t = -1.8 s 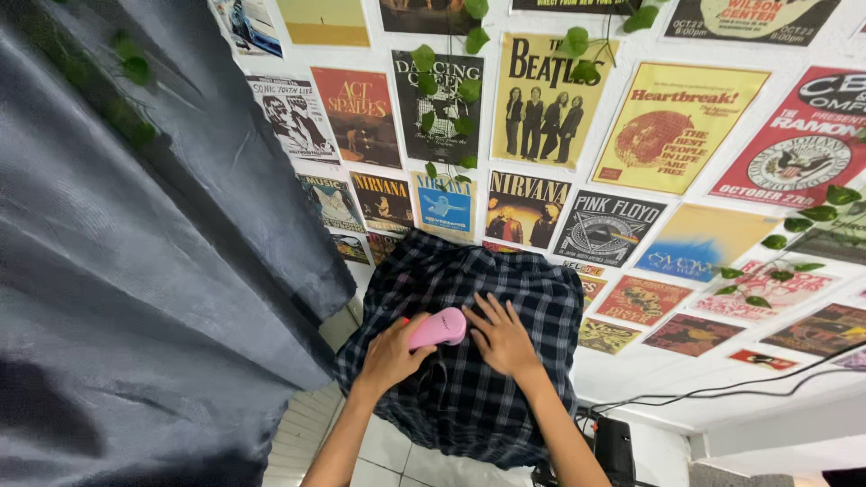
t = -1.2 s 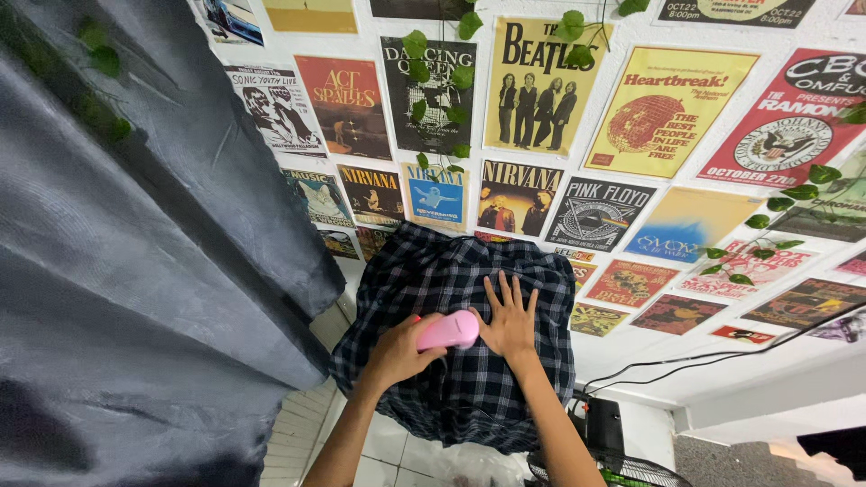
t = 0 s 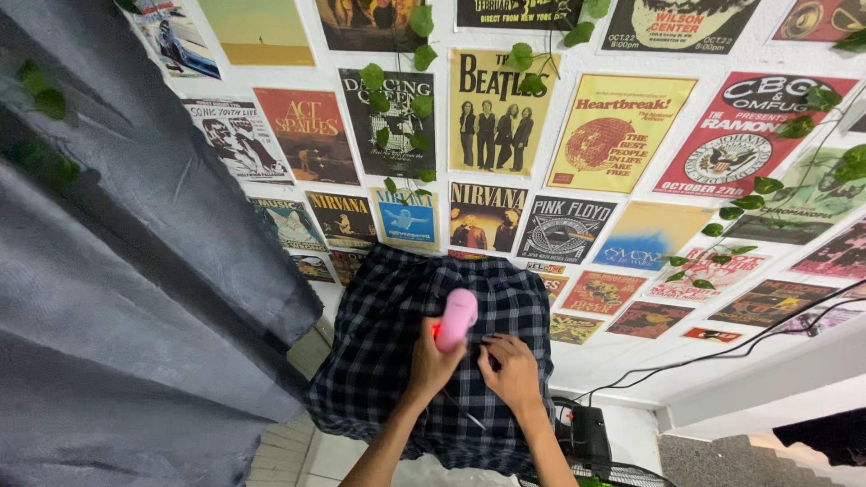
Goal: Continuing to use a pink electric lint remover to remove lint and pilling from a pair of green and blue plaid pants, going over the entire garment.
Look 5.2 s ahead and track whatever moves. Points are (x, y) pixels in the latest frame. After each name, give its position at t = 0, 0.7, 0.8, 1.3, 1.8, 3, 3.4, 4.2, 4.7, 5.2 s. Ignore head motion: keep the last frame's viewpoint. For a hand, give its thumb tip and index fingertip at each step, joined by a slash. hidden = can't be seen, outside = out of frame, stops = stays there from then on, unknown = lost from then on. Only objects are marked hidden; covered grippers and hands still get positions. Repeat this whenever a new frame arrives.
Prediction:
pink electric lint remover: (456, 318) (491, 332) (497, 335) (525, 339) (474, 331) (499, 332) (492, 332) (486, 327) (476, 331) (517, 329)
left hand: (466, 349)/(447, 333) (464, 337)/(463, 306) (462, 336)/(458, 304) (463, 361)/(452, 301) (461, 364)/(451, 300) (461, 363)/(450, 300) (460, 365)/(464, 321) (461, 361)/(452, 308) (460, 361)/(451, 309) (460, 362)/(469, 322)
right hand: (482, 356)/(482, 350) (485, 358)/(495, 348) (495, 362)/(501, 348) (516, 354)/(537, 347) (462, 350)/(481, 320) (487, 353)/(507, 325) (480, 351)/(500, 324) (472, 346)/(495, 322) (465, 350)/(482, 324) (501, 342)/(529, 332)

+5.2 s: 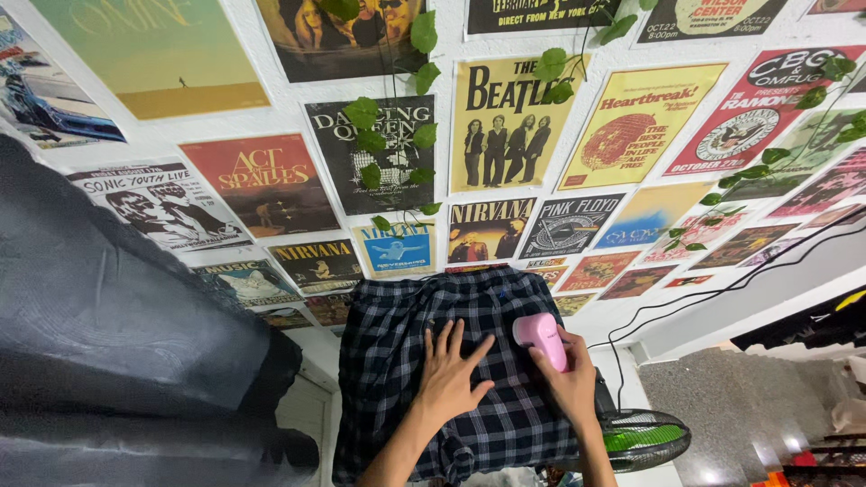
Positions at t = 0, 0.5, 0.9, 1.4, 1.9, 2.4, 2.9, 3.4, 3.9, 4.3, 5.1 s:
pink electric lint remover: (543, 340) (537, 344) (533, 344) (531, 342) (501, 349) (496, 347) (496, 355) (498, 351) (498, 357) stops
left hand: (494, 390)/(491, 343) (492, 391)/(492, 356) (491, 391)/(477, 363) (492, 391)/(474, 335) (495, 405)/(467, 331) stops
right hand: (533, 358)/(554, 338) (528, 362)/(547, 339) (523, 363)/(543, 340) (521, 361)/(545, 340) (493, 372)/(511, 340) (490, 373)/(502, 339) (495, 384)/(501, 347) stops

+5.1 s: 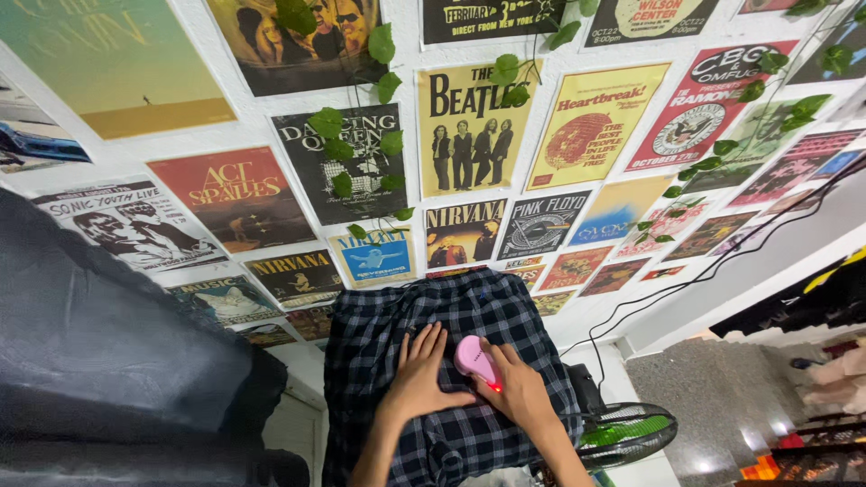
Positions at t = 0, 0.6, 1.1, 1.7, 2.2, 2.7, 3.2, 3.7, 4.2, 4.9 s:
pink electric lint remover: (478, 361) (479, 361) (474, 349) (479, 356) (482, 359) (484, 354) (494, 345) (494, 372) outside outside
dark plaid pants: (444, 380) (444, 380) (444, 380) (444, 380) (444, 380) (447, 383) (463, 404) (480, 442) outside outside
right hand: (475, 384)/(483, 346) (476, 386)/(484, 346) (471, 374)/(480, 336) (476, 381)/(487, 345) (480, 382)/(491, 345) (483, 374)/(500, 337) (499, 362)/(501, 352) (502, 389)/(500, 372) outside outside

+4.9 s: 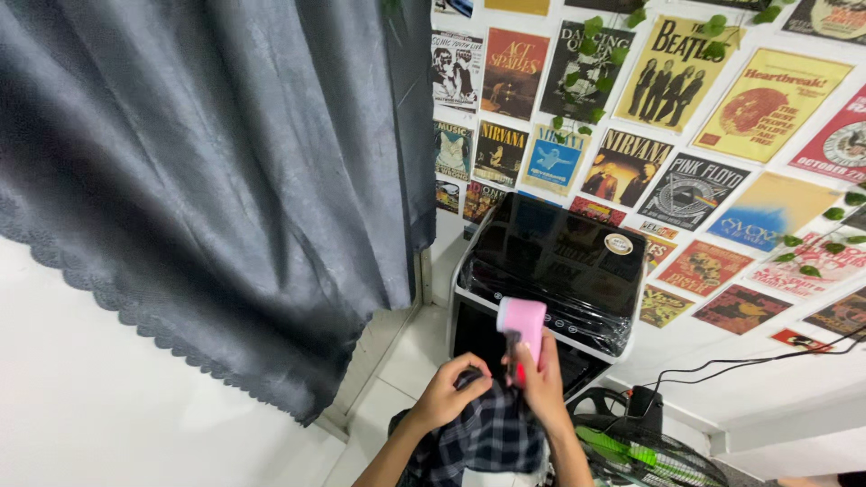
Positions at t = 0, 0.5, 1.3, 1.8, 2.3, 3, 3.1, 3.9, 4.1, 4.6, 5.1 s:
pink electric lint remover: (522, 330) (586, 234) (578, 217) hidden hidden hidden hidden hidden hidden hidden hidden
dark plaid pants: (480, 433) (460, 430) outside outside outside hidden hidden hidden hidden hidden hidden
left hand: (491, 385)/(489, 384) (443, 421)/(441, 419) outside outside unknown
right hand: (521, 350)/(522, 340) (580, 243)/(591, 249) (567, 221)/(603, 193) outside outside unknown

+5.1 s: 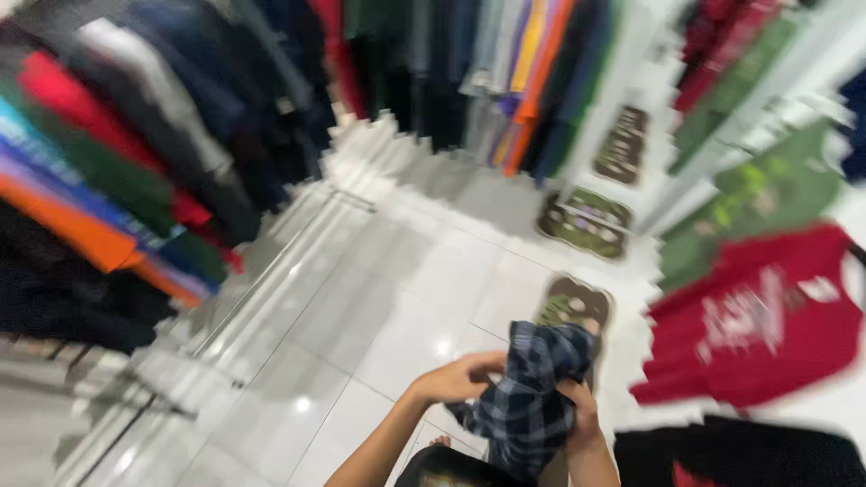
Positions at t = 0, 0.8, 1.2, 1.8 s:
dark plaid pants: (530, 392) (414, 214) (402, 181) (371, 146)
left hand: (505, 397)/(529, 371) (388, 224)/(382, 231) (365, 178)/(358, 192) (340, 152)/(330, 147)
right hand: (556, 386)/(544, 369) (453, 202)/(444, 198) (434, 175)/(428, 191) (395, 157)/(393, 150)

